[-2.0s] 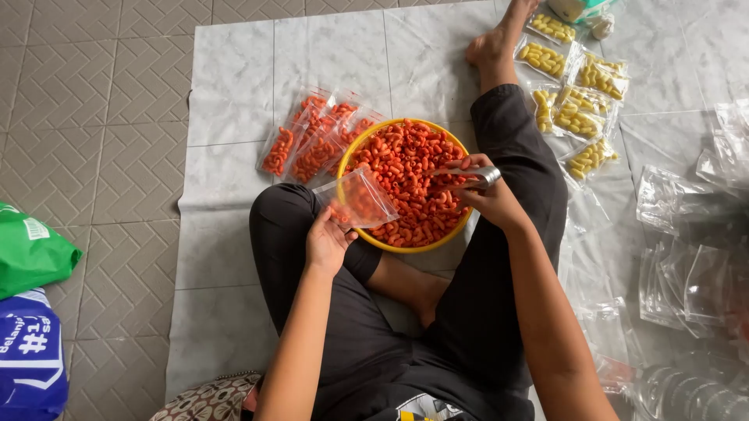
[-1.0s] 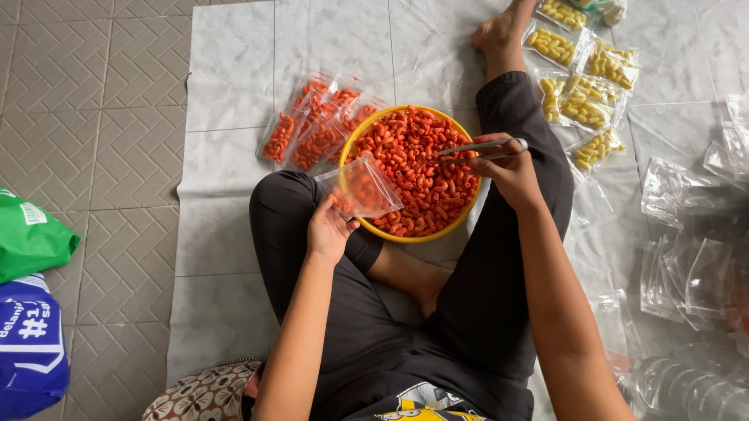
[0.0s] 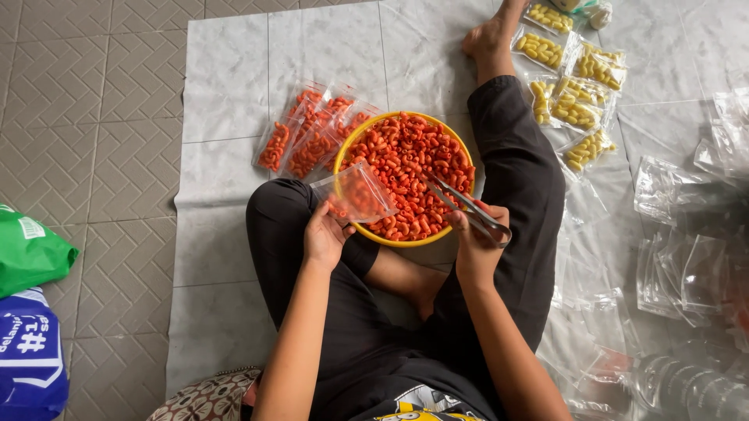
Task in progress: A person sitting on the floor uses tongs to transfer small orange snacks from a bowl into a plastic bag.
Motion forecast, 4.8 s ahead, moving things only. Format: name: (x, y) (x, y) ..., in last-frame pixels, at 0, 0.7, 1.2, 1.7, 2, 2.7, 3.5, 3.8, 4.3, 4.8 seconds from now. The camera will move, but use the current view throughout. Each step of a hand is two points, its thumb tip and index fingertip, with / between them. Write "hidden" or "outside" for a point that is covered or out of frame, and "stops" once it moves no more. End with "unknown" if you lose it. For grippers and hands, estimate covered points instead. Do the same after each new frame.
metal tongs: (470, 209) (485, 202) (481, 207) (449, 219) (451, 218) (469, 195) (452, 205) (442, 208) (480, 191) (477, 183)
small clear zip bag: (355, 194) (353, 192) (357, 181) (389, 184) (393, 177) (381, 171) (311, 181) stops
left hand: (324, 199)/(329, 209) (324, 198)/(327, 207) (342, 204)/(336, 199) (389, 203)/(374, 175) (396, 199)/(375, 166) (390, 196)/(361, 164) (316, 208)/(294, 178) stops
right hand: (456, 211)/(479, 209) (479, 204)/(499, 204) (469, 209)/(492, 207) (431, 230)/(455, 213) (433, 230)/(457, 214) (455, 201)/(478, 193) (430, 213)/(445, 195) (420, 219)/(437, 199) (463, 193)/(486, 186) (460, 189)/(479, 173)

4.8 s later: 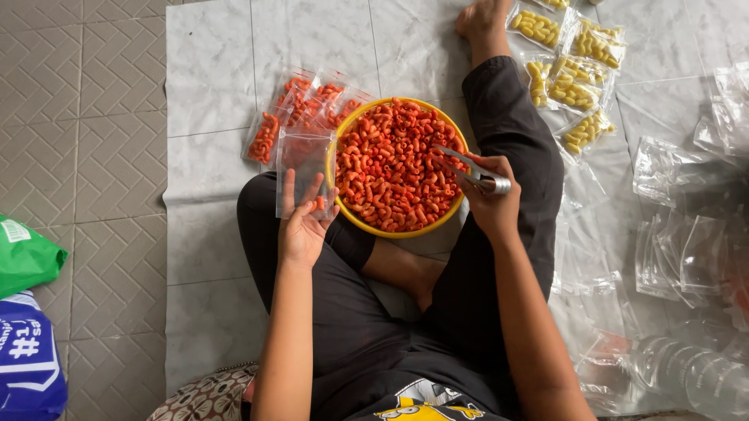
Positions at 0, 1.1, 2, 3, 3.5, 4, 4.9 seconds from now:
metal tongs: (473, 171) (480, 135) (516, 107) (523, 107) (512, 132) (487, 170) (473, 176)
small clear zip bag: (305, 174) (309, 177) (310, 177) (316, 172) (320, 174) (346, 187) (357, 200)
small clump of orange snacks: hidden hidden (477, 60) (500, 60) (465, 90) hidden hidden
left hand: (310, 204)/(289, 172) (313, 206)/(293, 173) (313, 205)/(293, 173) (308, 196)/(306, 177) (310, 196)/(309, 176) (334, 206)/(334, 187) (339, 216)/(343, 197)
right hand: (455, 177)/(475, 160) (469, 149)/(477, 128) (533, 119)/(524, 117) (546, 130)/(537, 124) (529, 143)/(521, 140) (498, 174)/(504, 166) (480, 185)/(494, 174)

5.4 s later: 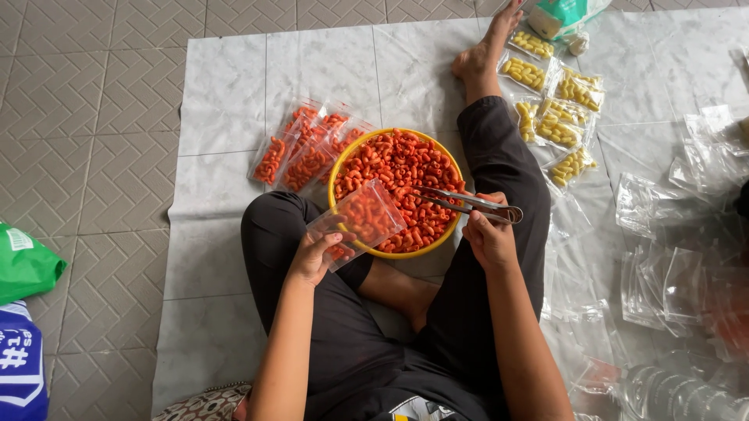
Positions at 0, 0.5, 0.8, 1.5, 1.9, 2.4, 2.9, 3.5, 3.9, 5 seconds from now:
metal tongs: (470, 203) (466, 206) (466, 208) (458, 210) (444, 224) (443, 214) (442, 206) (412, 224) (398, 225) (404, 236)
small clear zip bag: (356, 223) (356, 223) (356, 221) (357, 216) (353, 224) (354, 220) (362, 208) (371, 224) (366, 222) (373, 228)
left hand: (339, 238)/(342, 219) (338, 236)/(341, 216) (339, 234)/(341, 214) (336, 225)/(330, 210) (338, 222)/(330, 207) (341, 221)/(328, 206) (332, 211)/(335, 200) (343, 219)/(345, 205) (340, 215)/(342, 203) (345, 221)/(348, 211)
right hand: (474, 211)/(486, 202) (471, 215)/(484, 204) (465, 216)/(477, 204) (458, 216)/(470, 202) (443, 233)/(452, 214) (444, 222)/(452, 207) (441, 214)/(453, 204) (413, 235)/(427, 216) (395, 233)/(413, 228) (402, 243)/(421, 237)

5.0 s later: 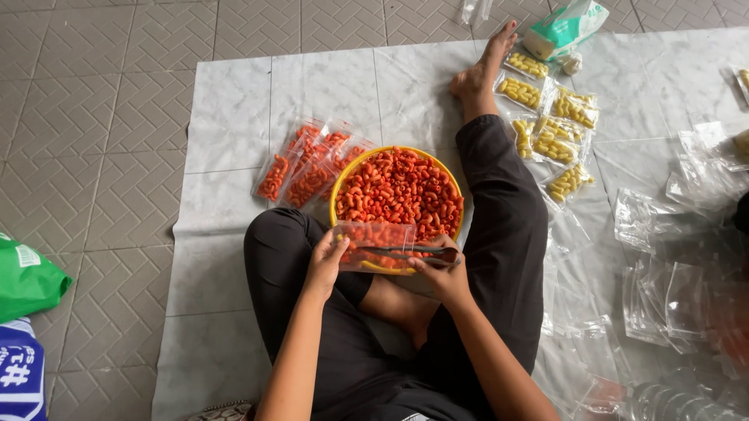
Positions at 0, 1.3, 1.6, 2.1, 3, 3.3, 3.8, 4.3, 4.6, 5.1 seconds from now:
metal tongs: (405, 254) (417, 249) (420, 247) (448, 237) (450, 232) (440, 238) (438, 243) (442, 234) (447, 239) (476, 223)
small clear zip bag: (374, 246) (385, 245) (387, 246) (374, 237) (364, 236) (368, 236) (362, 226) (371, 234) (373, 228) (371, 220)
left hand: (347, 238)/(350, 229) (361, 241)/(371, 241) (362, 251)/(371, 241) (352, 242)/(353, 230) (339, 242)/(344, 227) (343, 239)/(347, 224) (340, 230)/(339, 214) (347, 235)/(349, 218) (347, 232)/(347, 219) (345, 231)/(345, 224)
right hand: (403, 260)/(422, 254) (429, 247)/(430, 243) (432, 242)/(432, 238) (463, 231)/(466, 230) (449, 239)/(460, 220) (437, 252)/(441, 224) (422, 260)/(430, 231) (420, 245)/(433, 223) (424, 246)/(438, 235) (484, 223)/(481, 214)

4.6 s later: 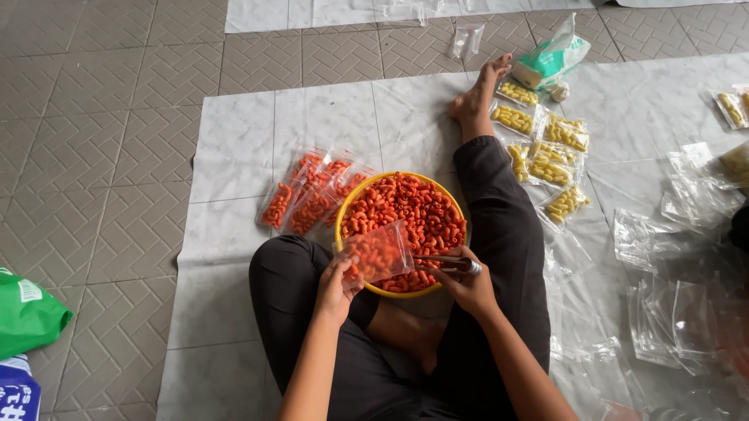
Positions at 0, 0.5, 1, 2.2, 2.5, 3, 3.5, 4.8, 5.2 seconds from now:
metal tongs: (447, 263) (475, 247) (473, 246) (440, 250) (453, 248) (468, 236) (475, 233) (470, 240) (467, 240)
left hand: (349, 260)/(349, 247) (347, 259)/(347, 252) (353, 261)/(352, 254) (338, 263)/(339, 257) (337, 264)/(337, 257) (345, 261)/(343, 251) stops
right hand: (425, 271)/(439, 260) (482, 247)/(479, 238) (484, 247)/(478, 236) (426, 258)/(434, 240) (436, 253)/(450, 241) (471, 240)/(476, 236) (481, 237)/(487, 236) (472, 243)/(481, 242) (465, 245)/(478, 242)

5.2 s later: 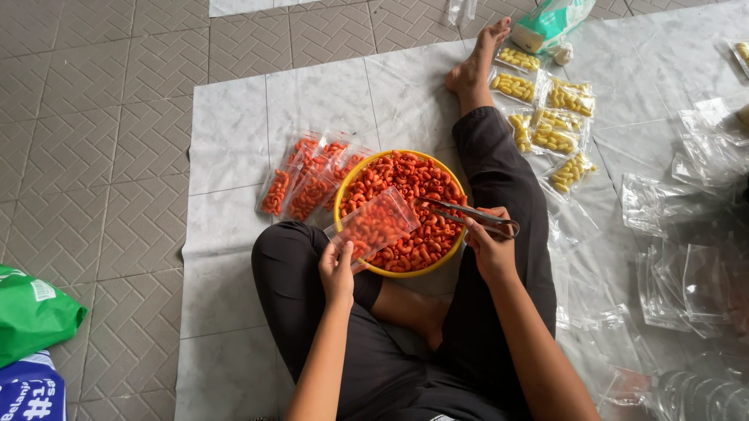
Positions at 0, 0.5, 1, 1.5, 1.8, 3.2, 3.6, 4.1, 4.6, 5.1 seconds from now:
metal tongs: (468, 215) (467, 216) (466, 220) (473, 226) (474, 227) (445, 232) (436, 237) (439, 239) (452, 234) (447, 245)
small clear zip bag: (373, 227) (375, 228) (377, 231) (384, 235) (380, 236) (396, 240) (392, 240) (388, 241) (390, 239) (385, 243)
left hand: (348, 242)/(346, 231) (351, 243)/(348, 231) (352, 243)/(352, 234) (355, 241)/(356, 238) (351, 240)/(350, 236) (377, 249)/(374, 240) (368, 245)/(370, 242) (365, 243)/(365, 237) (362, 241)/(364, 237) (353, 237)/(357, 241)
right hand: (467, 220)/(480, 217) (464, 221)/(478, 217) (464, 226)/(478, 217) (473, 233)/(486, 221) (477, 231)/(486, 221) (445, 238)/(458, 229) (438, 245)/(451, 228) (447, 244)/(455, 233) (448, 233)/(458, 231) (430, 257)/(439, 230)

